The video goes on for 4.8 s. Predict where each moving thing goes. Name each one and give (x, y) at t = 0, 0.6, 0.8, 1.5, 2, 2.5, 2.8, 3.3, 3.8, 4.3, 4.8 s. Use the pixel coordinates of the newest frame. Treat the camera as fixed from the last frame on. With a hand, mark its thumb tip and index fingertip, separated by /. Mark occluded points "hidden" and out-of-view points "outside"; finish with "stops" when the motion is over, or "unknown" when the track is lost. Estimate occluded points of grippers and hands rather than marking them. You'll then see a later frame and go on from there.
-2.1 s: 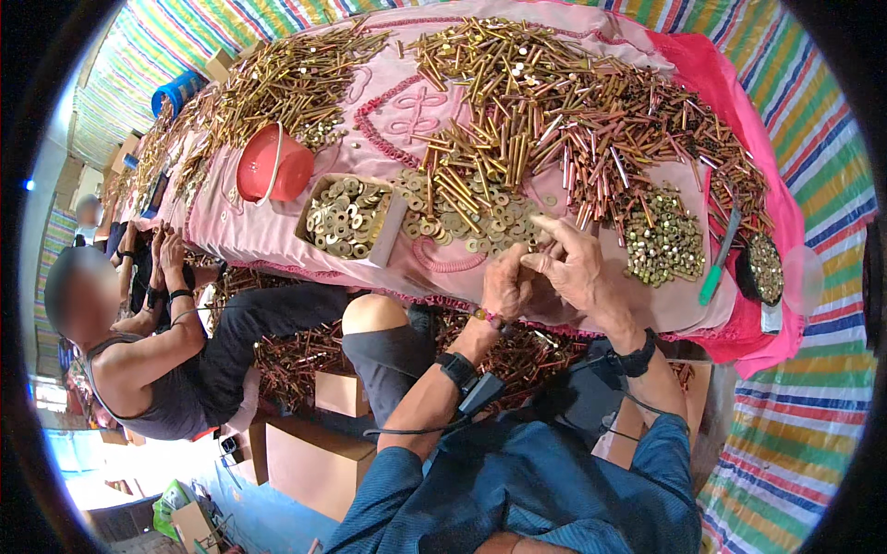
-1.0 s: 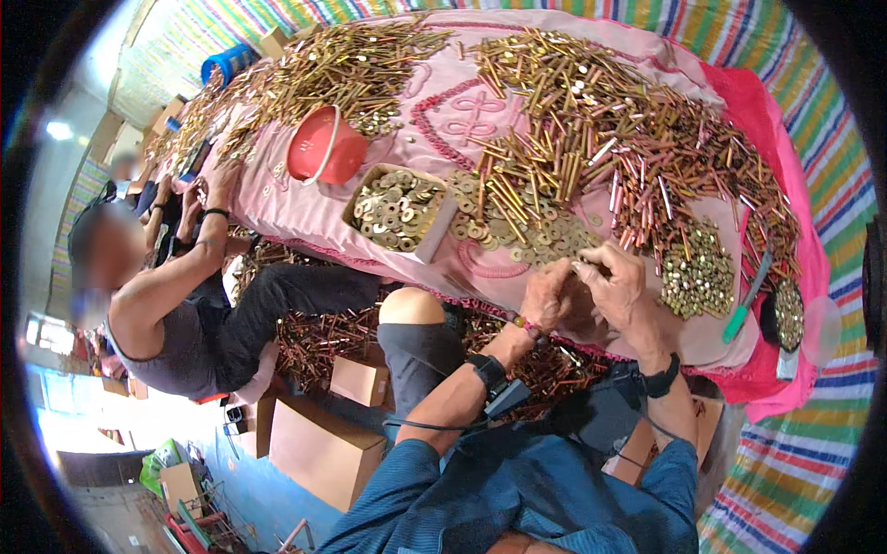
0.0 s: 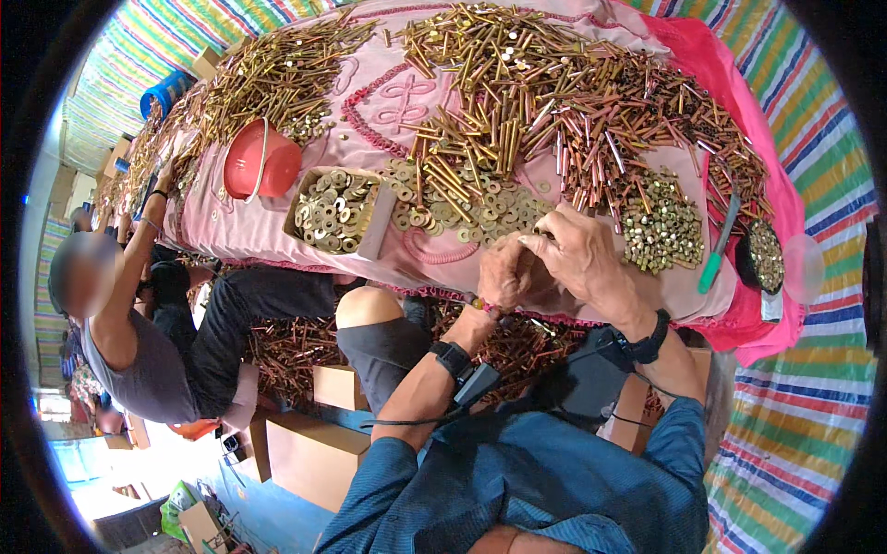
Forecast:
brass anchor bolt: (529, 237) (533, 227) (532, 229) (531, 227) (530, 232) (530, 236) (529, 236) (538, 257) hidden hidden hidden
left hand: (527, 255)/(534, 242) (531, 248)/(529, 236) (529, 247)/(531, 239) (525, 250)/(529, 239) (531, 250)/(531, 240) (529, 250)/(530, 238) (529, 252)/(532, 239) (543, 269)/(535, 257) (521, 295)/(519, 288) (509, 244)/(514, 227) (511, 242)/(509, 237)
right hand: (535, 237)/(546, 231) (537, 232)/(533, 219) (533, 233)/(538, 223) (524, 228)/(546, 228) (531, 237)/(534, 221) (534, 241)/(542, 226) (528, 242)/(539, 222) (528, 195)/(538, 201) (487, 174)/(495, 179) (536, 234)/(536, 244) (528, 234)/(525, 225)

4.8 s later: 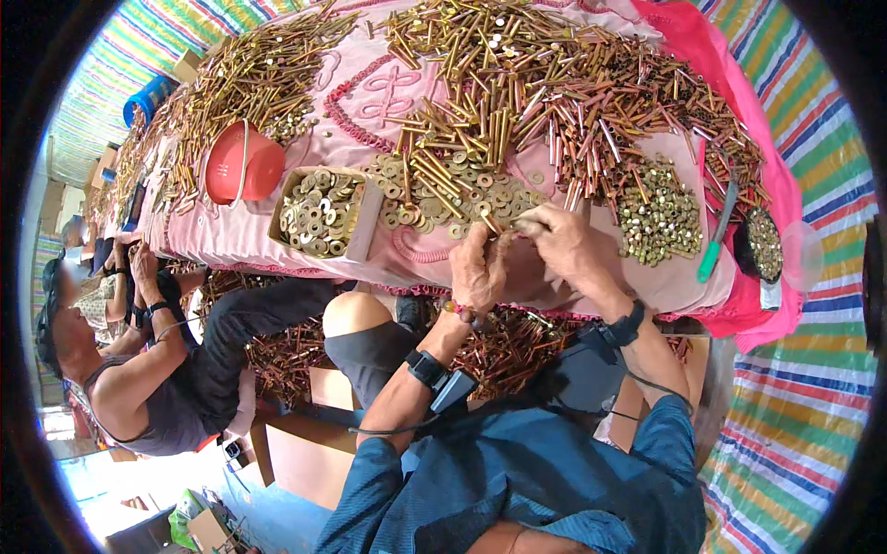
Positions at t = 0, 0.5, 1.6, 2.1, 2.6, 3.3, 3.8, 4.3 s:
brass anchor bolt: (491, 226) (524, 230) (523, 227) (524, 222) (519, 227) (509, 227) (525, 230) (524, 229)
copper-colored metal sleeve: hidden hidden (556, 128) (534, 187) hidden hidden hidden hidden
left hand: (505, 237)/(503, 232) (522, 245)/(518, 244) (529, 242)/(530, 212) (530, 234)/(532, 225) (522, 242)/(525, 219) (519, 234)/(520, 233) (529, 238)/(528, 237) (525, 247)/(523, 242)
right hand: (522, 228)/(519, 218) (532, 207)/(532, 223) (552, 145)/(561, 121) (532, 192)/(533, 153) (543, 241)/(540, 214) (623, 254)/(627, 245) (579, 231)/(576, 220) (534, 227)/(529, 213)

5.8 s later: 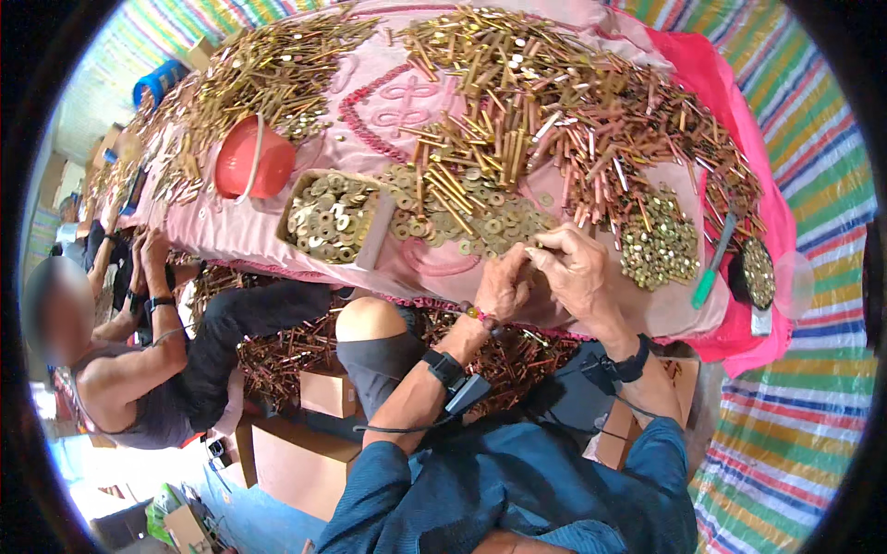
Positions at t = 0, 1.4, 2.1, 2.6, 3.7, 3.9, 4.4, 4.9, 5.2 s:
handful of brass bolts: (449, 194) (449, 194) (449, 194) (449, 194) (449, 192) (448, 178) (451, 185) (458, 177) (475, 149)
left hand: (522, 273)/(532, 259) (524, 269)/(536, 256) (524, 271)/(535, 266) (528, 271)/(536, 260) (473, 287)/(473, 283) (458, 273)/(458, 278) (450, 275)/(447, 292) (450, 271)/(448, 286) (447, 270)/(447, 282)
right hand: (536, 250)/(542, 241) (534, 251)/(544, 242) (532, 261)/(543, 239) (537, 257)/(546, 238) (465, 212)/(484, 198) (459, 208)/(481, 199) (460, 198)/(485, 198) (468, 196)/(492, 189) (490, 166)/(513, 161)

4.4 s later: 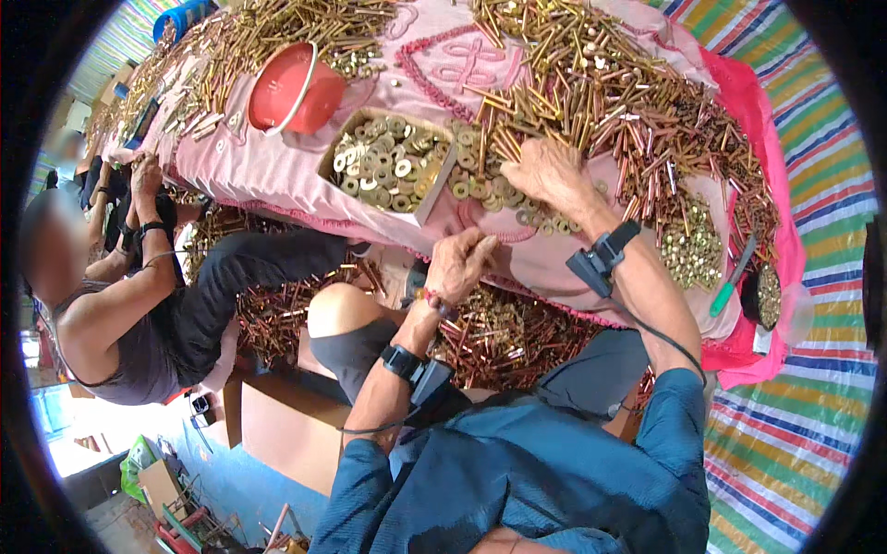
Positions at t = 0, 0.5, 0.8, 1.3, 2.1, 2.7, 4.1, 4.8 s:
handful of brass bolts: (510, 147) (522, 140) (540, 117) (556, 114) hidden hidden hidden hidden
left hand: (494, 239)/(485, 256) (493, 236)/(487, 250) (490, 234)/(485, 246) (490, 227)/(486, 241) (501, 223)/(498, 233) (525, 230)/(522, 237) (568, 241)/(567, 238) (575, 247)/(572, 239)
right hand: (514, 163)/(535, 168) (524, 162)/(546, 160) (549, 137)/(569, 137) (568, 127)/(581, 135) (606, 155)/(602, 152) (577, 142)/(593, 161) (592, 204)/(587, 210) (603, 162)/(609, 156)

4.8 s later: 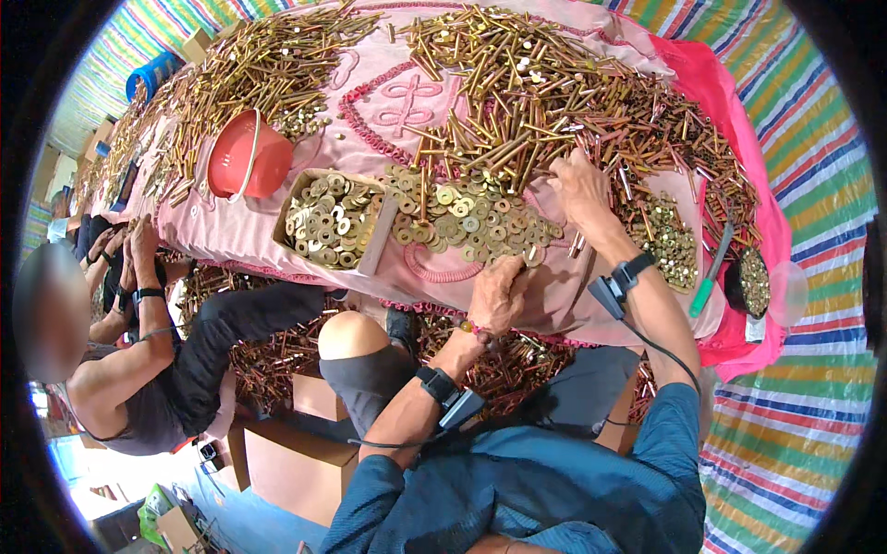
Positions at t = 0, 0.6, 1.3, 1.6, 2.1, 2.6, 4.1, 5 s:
brass anchor bolt: (531, 258) (525, 259) (514, 249) (532, 252) (532, 253) (540, 254) stops
left hand: (529, 275)/(526, 267) (523, 275)/(526, 258) (524, 264)/(524, 262) (537, 267)/(538, 262) stops
right hand: (553, 180)/(558, 173) (540, 240)/(545, 200) (622, 262)/(624, 256) (627, 275)/(630, 266) (618, 267)/(627, 262) (572, 253)/(565, 233) (544, 263)/(552, 253) (616, 238)/(630, 179)

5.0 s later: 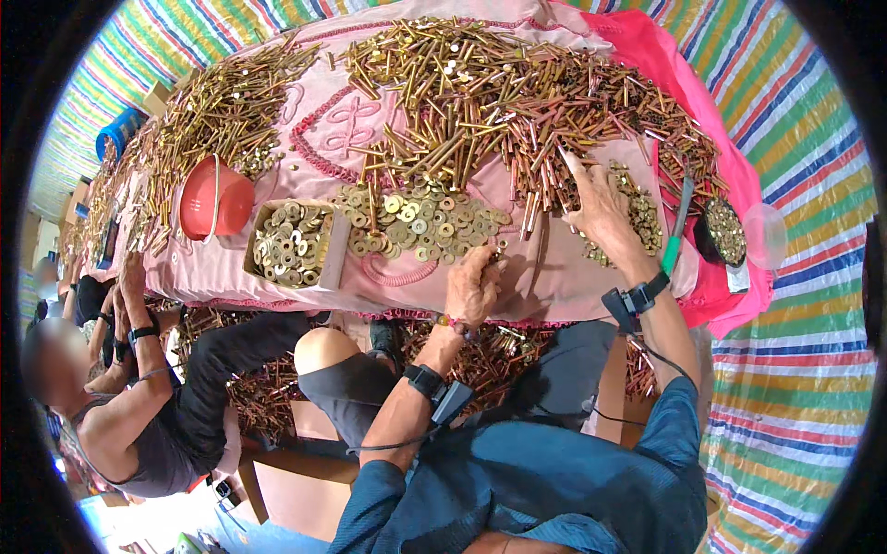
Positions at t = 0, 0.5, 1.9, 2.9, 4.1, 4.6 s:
left hand: (495, 267)/(496, 253) (500, 265)/(498, 258) (492, 262)/(493, 259) (500, 270)/(498, 257) (478, 266)/(478, 261) (480, 267)/(477, 267)
right hand: (571, 216)/(573, 155) (493, 155)/(514, 97) (559, 176)/(555, 169) (505, 218)/(506, 219) (496, 214)/(512, 217) (460, 187)/(481, 197)

